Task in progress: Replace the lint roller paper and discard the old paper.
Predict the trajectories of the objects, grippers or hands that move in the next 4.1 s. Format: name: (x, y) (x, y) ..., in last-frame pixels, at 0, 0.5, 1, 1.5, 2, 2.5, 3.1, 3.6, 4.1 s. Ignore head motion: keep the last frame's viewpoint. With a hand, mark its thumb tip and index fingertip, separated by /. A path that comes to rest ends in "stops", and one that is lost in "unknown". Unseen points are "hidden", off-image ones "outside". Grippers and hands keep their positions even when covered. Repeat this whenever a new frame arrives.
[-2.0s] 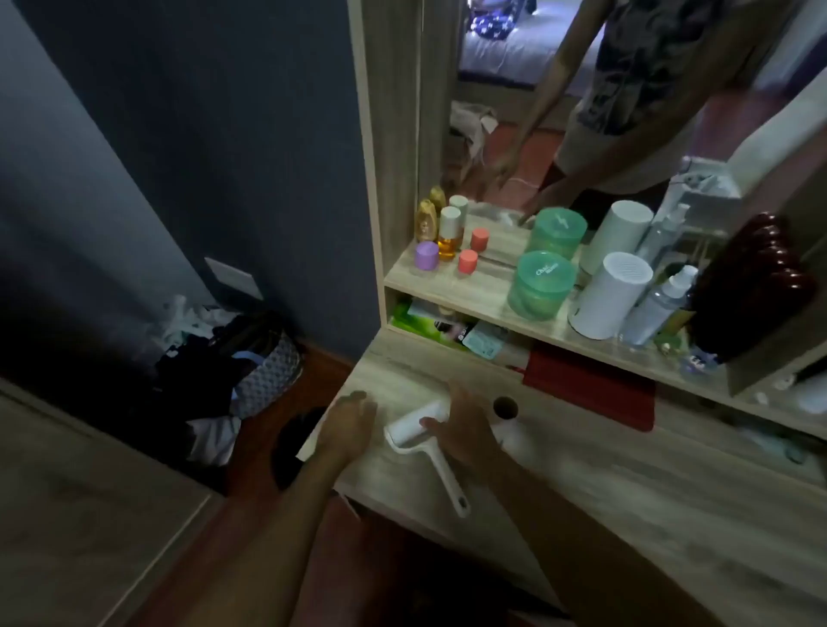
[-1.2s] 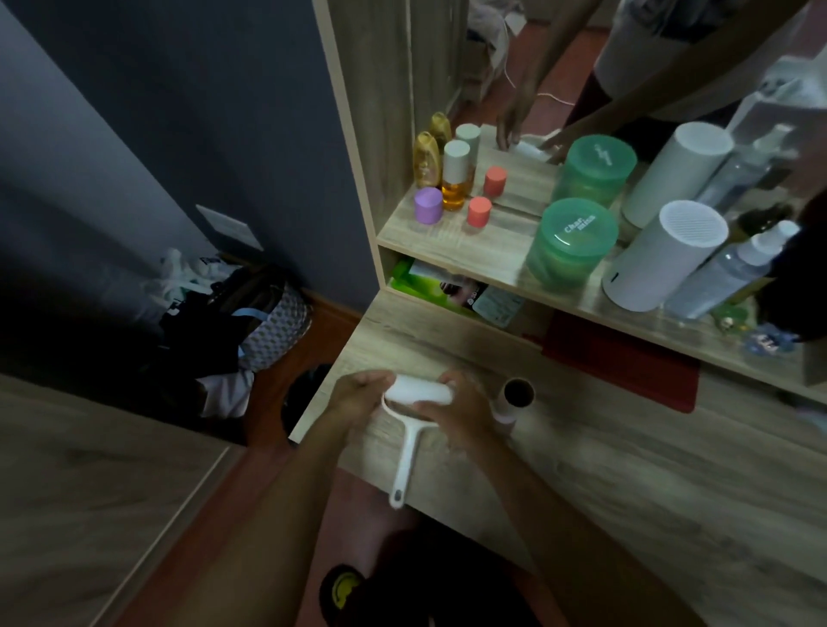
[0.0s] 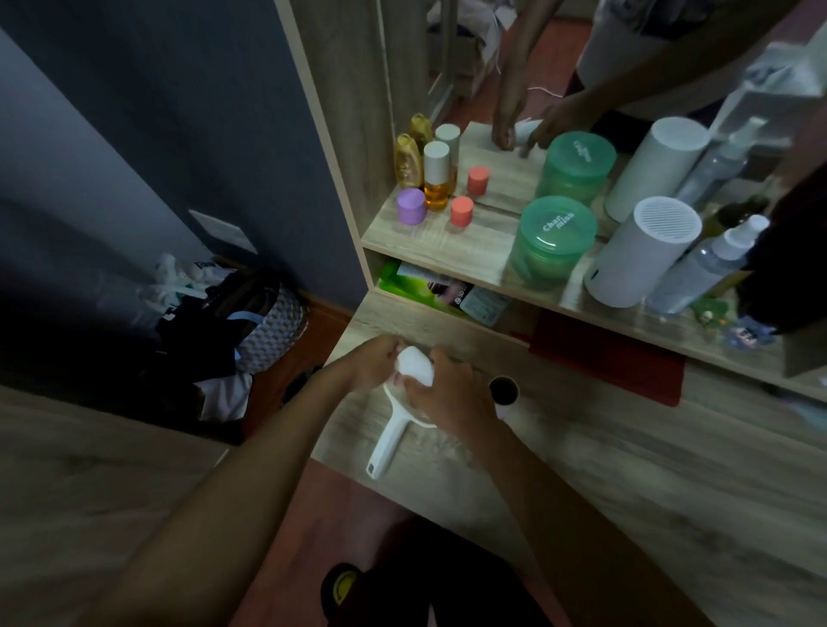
white lint roller handle: (399, 418) (383, 405) (380, 408) (384, 414) (404, 424) stops
used white lint paper roll: (416, 367) (416, 357) (417, 363) (411, 353) (455, 361) (404, 370) (402, 387) (427, 388) (378, 377)
left hand: (398, 353)/(411, 361) (401, 334)/(411, 350) (402, 337)/(410, 355) (376, 331)/(390, 359) (406, 339)/(410, 363) (385, 328)/(403, 341) (358, 350)/(366, 375) (379, 393)/(356, 372) (373, 349)/(367, 340)
right hand: (401, 374)/(428, 360) (396, 361)/(412, 365) (398, 364)/(411, 363) (398, 326)/(407, 326) (444, 335)/(451, 322) (374, 358)/(404, 325) (375, 369)/(382, 366) (419, 370)/(405, 381) (367, 358)/(356, 367)

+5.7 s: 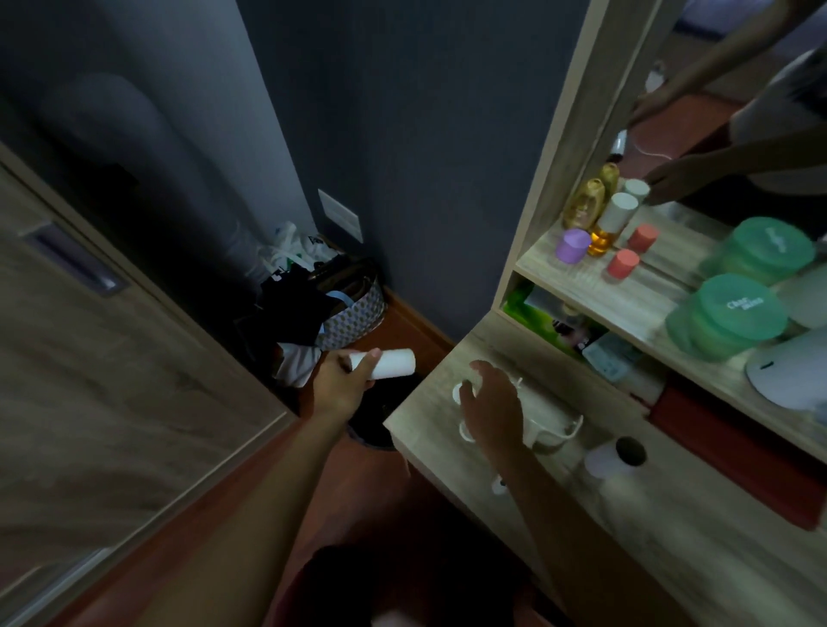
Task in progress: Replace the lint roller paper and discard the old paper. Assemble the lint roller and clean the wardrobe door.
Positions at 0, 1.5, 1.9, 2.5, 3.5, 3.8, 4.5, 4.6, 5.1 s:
used white lint paper roll: (382, 363) (377, 408) (383, 411) (387, 411) (387, 411) hidden hidden hidden hidden
new white lint paper roll: (614, 458) (614, 458) (614, 458) (614, 458) hidden hidden (593, 415) (588, 399) (571, 327)
round white end cap: (460, 393) hidden hidden (463, 394) (463, 394) (463, 394) (473, 371) (474, 368) (487, 299)
left hand: (375, 350)/(360, 361) (370, 407)/(367, 397) (375, 406)/(376, 400) (317, 340)/(324, 323) (478, 301)/(479, 265) (480, 349)/(476, 316) (470, 381)/(463, 380) (484, 368)/(473, 377) (526, 298)/(508, 285)
right hand: (468, 379)/(474, 361) (381, 412)/(398, 407) (388, 418)/(407, 405) (341, 363)/(371, 344) (549, 357)/(610, 318) (587, 443)/(604, 431) (610, 402)/(612, 404) (605, 386)/(606, 388) (592, 312)/(587, 316)

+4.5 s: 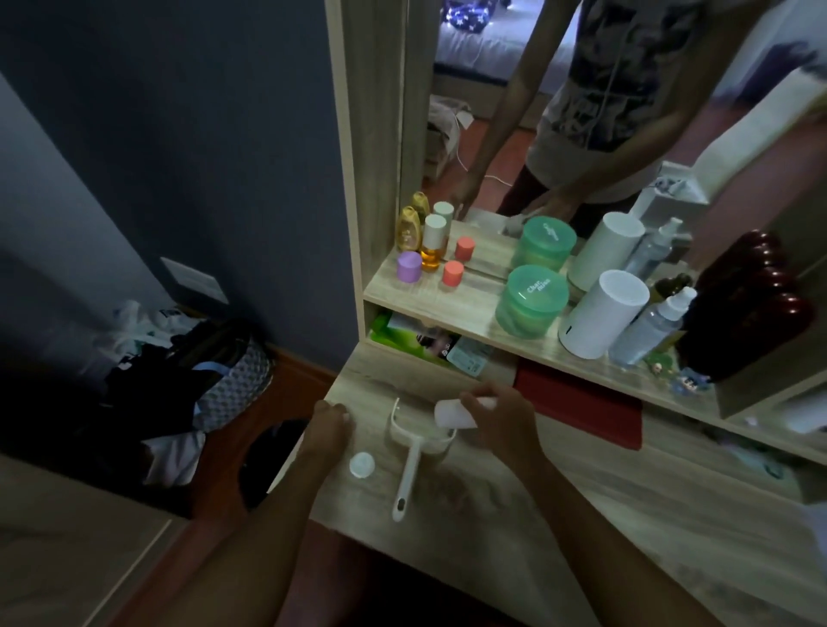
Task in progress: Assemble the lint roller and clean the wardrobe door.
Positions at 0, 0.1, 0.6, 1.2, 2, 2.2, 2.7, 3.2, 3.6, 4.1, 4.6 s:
new white lint paper roll: (463, 412) (452, 400) (412, 343) (392, 346) (379, 356) (377, 356) (379, 351) (350, 358) (316, 394) (329, 399) (357, 389)
round white end cap: (362, 464) (362, 464) (362, 464) (362, 464) (362, 464) (362, 464) (362, 464) (362, 464) (354, 467) (388, 388) (385, 370)
round white end cap: (348, 406) (348, 402) (324, 334) (330, 342) (338, 352) (333, 353) (338, 349) hidden hidden hidden hidden
left hand: (348, 417)/(344, 417) (356, 399)/(350, 412) (358, 324)/(341, 316) (292, 318)/(299, 303) (329, 324)/(338, 306) (330, 305)/(365, 315) (310, 288)/(365, 326) (324, 314)/(335, 341) (290, 370)/(297, 386) (304, 380)/(311, 393) (323, 371)/(339, 389)
right hand: (466, 396)/(469, 398) (456, 384)/(457, 385) (416, 323)/(416, 327) (392, 324)/(392, 326) (377, 333)/(377, 335) (378, 334)/(378, 335) (377, 327)/(381, 332) (407, 337)/(385, 350) (356, 473)/(353, 456) (378, 384)/(383, 382) (393, 381)/(388, 352)

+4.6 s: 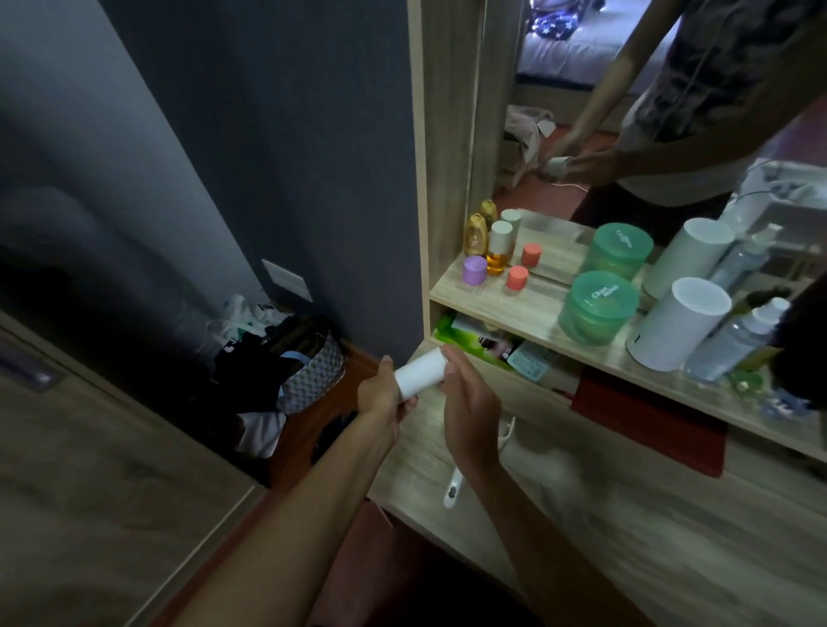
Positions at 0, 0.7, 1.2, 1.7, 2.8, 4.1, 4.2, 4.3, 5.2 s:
white lint roller handle: (459, 476) (459, 476) (459, 476) (459, 476) (493, 425) (503, 408) (503, 407) (504, 407) (509, 415)
new white lint paper roll: (417, 375) (443, 366) (450, 361) (449, 360) (398, 367) (445, 358) (445, 357) (444, 356) (462, 378)
round white end cap: (443, 359) (471, 349) (478, 342) (474, 340) (404, 335) (460, 323) (459, 322) (457, 321) (482, 343)
round white end cap: hidden hidden hidden hidden (393, 399) (432, 397) (431, 395) (430, 395) (443, 416)
left hand: (389, 358)/(402, 375) (413, 341)/(427, 365) (429, 336)/(437, 362) (433, 333)/(441, 361) (390, 348)/(416, 367) (443, 334)/(465, 350) (442, 331)/(464, 349) (441, 332)/(463, 349) (475, 348)/(475, 340)
right hand: (449, 369)/(447, 344) (460, 358)/(466, 335) (475, 345)/(471, 329) (466, 341)/(466, 329) (483, 436)/(485, 416) (437, 428)/(518, 317) (435, 423)/(517, 315) (436, 425)/(515, 315) (496, 351)/(477, 353)

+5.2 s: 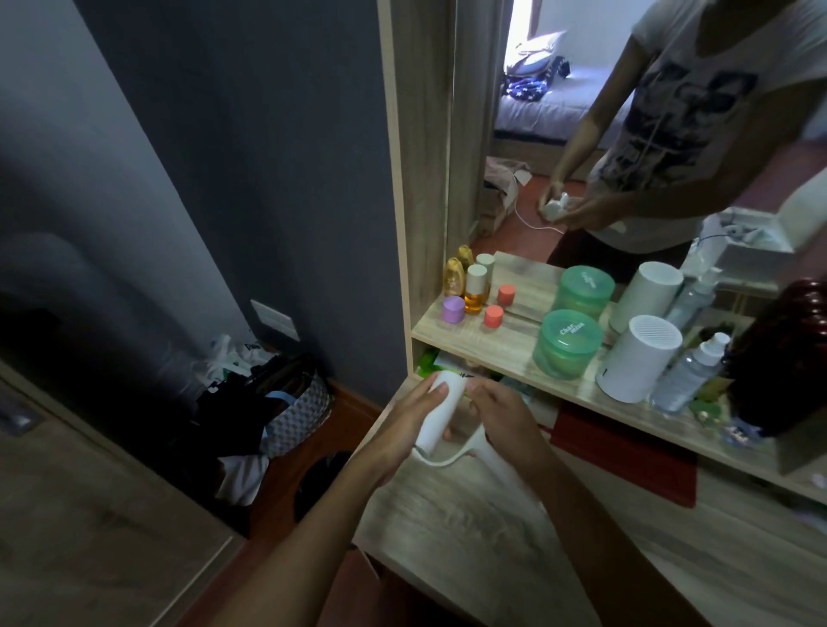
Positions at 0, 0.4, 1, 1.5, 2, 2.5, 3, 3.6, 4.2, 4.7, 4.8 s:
white lint roller handle: (476, 443) (475, 440) (484, 453) (487, 466) (478, 460) (455, 412) (433, 383) (195, 329) outside outside outside
new white lint paper roll: (439, 412) (440, 415) (454, 425) (455, 433) (448, 422) (429, 378) (410, 348) (198, 288) outside outside outside
round white end cap: (454, 378) (459, 381) hidden hidden hidden (446, 351) (441, 328) (237, 264) outside outside outside
round white end cap: (421, 450) (417, 450) hidden hidden hidden hidden (379, 369) (152, 315) outside outside outside
left hand: (450, 383)/(452, 376) (450, 388)/(462, 384) (466, 397)/(478, 374) (478, 407)/(488, 388) (465, 404)/(471, 377) (432, 361)/(438, 351) (364, 344)/(372, 339) (37, 365)/(24, 329) outside outside outside
right hand: (471, 385)/(453, 388) (475, 380)/(458, 384) (465, 363)/(458, 382) (472, 385)/(457, 395) (462, 378)/(449, 382) (439, 425)/(443, 424) (417, 391)/(426, 410) (207, 349)/(223, 370) outside outside outside

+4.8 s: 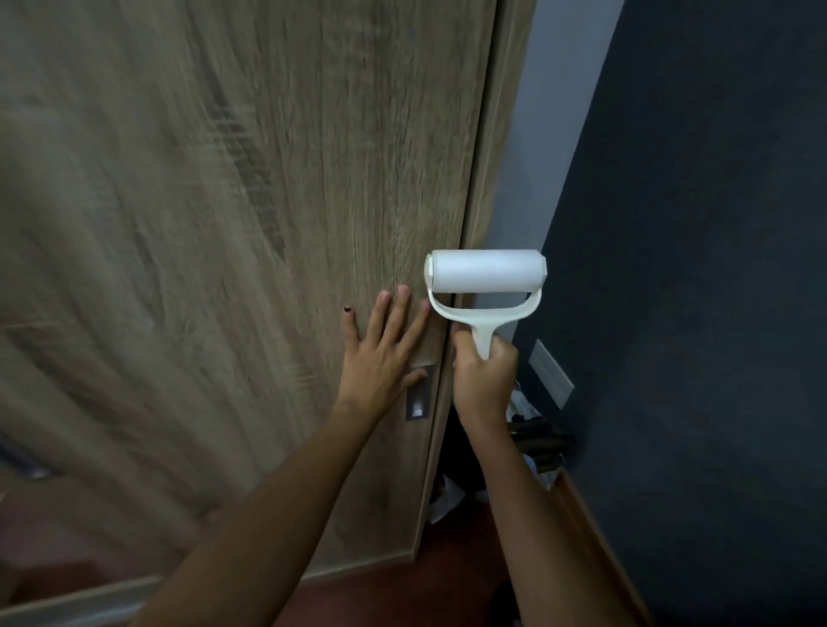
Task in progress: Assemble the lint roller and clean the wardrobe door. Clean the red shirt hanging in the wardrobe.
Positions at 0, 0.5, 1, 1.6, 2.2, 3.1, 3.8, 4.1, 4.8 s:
white lint roller handle: (483, 324) (466, 315) (374, 318) (265, 293) (171, 317) (166, 328) (309, 201) (352, 202) (196, 198)
new white lint paper roll: (486, 271) (459, 257) (363, 273) (227, 256) (127, 287) (129, 292) (280, 151) (329, 163) (163, 162)
round white end cap: (543, 269) (518, 245) (413, 260) (270, 238) hidden hidden hidden hidden hidden
round white end cap: (429, 271) (399, 269) (310, 287) (176, 275) (72, 305) (78, 304) (239, 152) (296, 159) (115, 166)
wooden sliding wardrobe door: (233, 278) (212, 269) (45, 333) outside outside outside outside stops
red polo shirt on a pink hanger: hidden hidden (251, 228) (251, 228) (251, 228) (251, 228) (251, 228) (259, 232) (189, 264)
left hand: (421, 370)/(416, 295) (392, 370)/(384, 301) (294, 370)/(247, 323) (189, 354)/(117, 289) (7, 360)/outside outside (214, 231)/(190, 189) (284, 247)/(255, 240) (36, 294)/(28, 304)
right hand: (457, 329)/(457, 351) (437, 319)/(448, 346) (359, 343)/(358, 335) (259, 309)/(258, 333) (166, 330)/(168, 357) (161, 339)/(159, 369) (299, 211)/(294, 241) (344, 209)/(336, 236) (191, 210)/(197, 239)

